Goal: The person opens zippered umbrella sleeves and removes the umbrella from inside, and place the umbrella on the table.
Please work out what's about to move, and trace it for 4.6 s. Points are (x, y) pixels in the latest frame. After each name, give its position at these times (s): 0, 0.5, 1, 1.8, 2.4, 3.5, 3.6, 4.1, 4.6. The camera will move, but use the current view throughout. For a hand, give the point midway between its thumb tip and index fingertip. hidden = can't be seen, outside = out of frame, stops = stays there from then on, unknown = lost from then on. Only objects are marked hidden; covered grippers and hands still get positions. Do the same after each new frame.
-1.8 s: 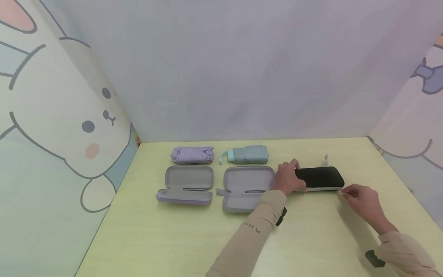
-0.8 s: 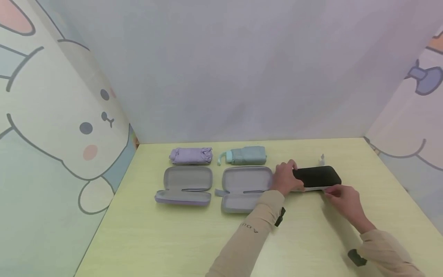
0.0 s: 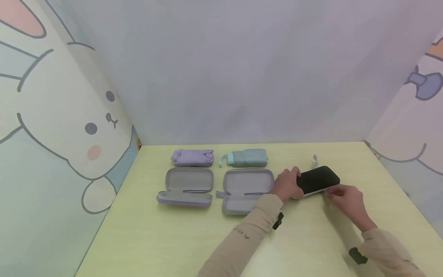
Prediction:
left hand: (305, 187) (307, 193) (312, 197) (322, 199) stops
right hand: (331, 196) (332, 193) (330, 188) (328, 186) (329, 192) (334, 203) (334, 204) (335, 208) (338, 213)

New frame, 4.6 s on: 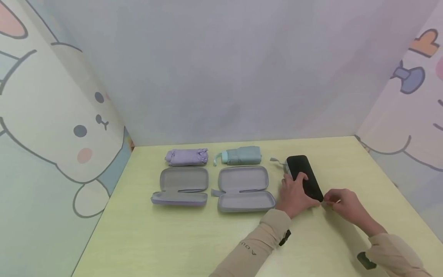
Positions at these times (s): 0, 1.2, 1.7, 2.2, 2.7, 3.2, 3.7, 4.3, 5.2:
left hand: (317, 193) (318, 193) (310, 184) (304, 174) (302, 172) (300, 176) (300, 178) stops
right hand: (331, 206) (327, 212) (327, 211) (335, 210) (343, 203) (344, 196) (342, 191) (344, 196) (346, 201)

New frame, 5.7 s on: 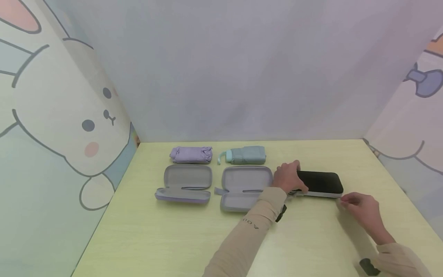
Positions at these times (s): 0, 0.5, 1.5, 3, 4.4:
left hand: (307, 183) (307, 183) (308, 184) (306, 189) (316, 197)
right hand: (347, 205) (341, 204) (320, 203) (322, 195) (334, 176)

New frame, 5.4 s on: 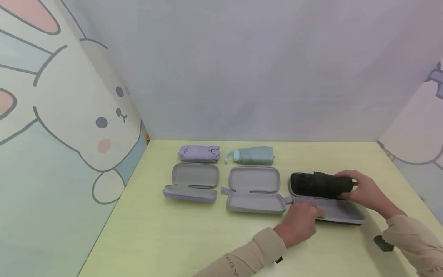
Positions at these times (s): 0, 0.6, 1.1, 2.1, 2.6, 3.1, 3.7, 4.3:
black zippered umbrella case: (325, 201) (323, 199) (321, 197) (320, 196) (319, 195) stops
black folded umbrella: (323, 185) (320, 184) (319, 182) (323, 180) (324, 167) (317, 158) (312, 158) (311, 159)
left hand: (321, 223) (322, 220) (321, 218) (317, 217) (316, 217) (314, 217) (315, 217) (315, 205)
right hand: (340, 189) (339, 190) (339, 184) (348, 184) (351, 170) (338, 158) (332, 156) (332, 158)

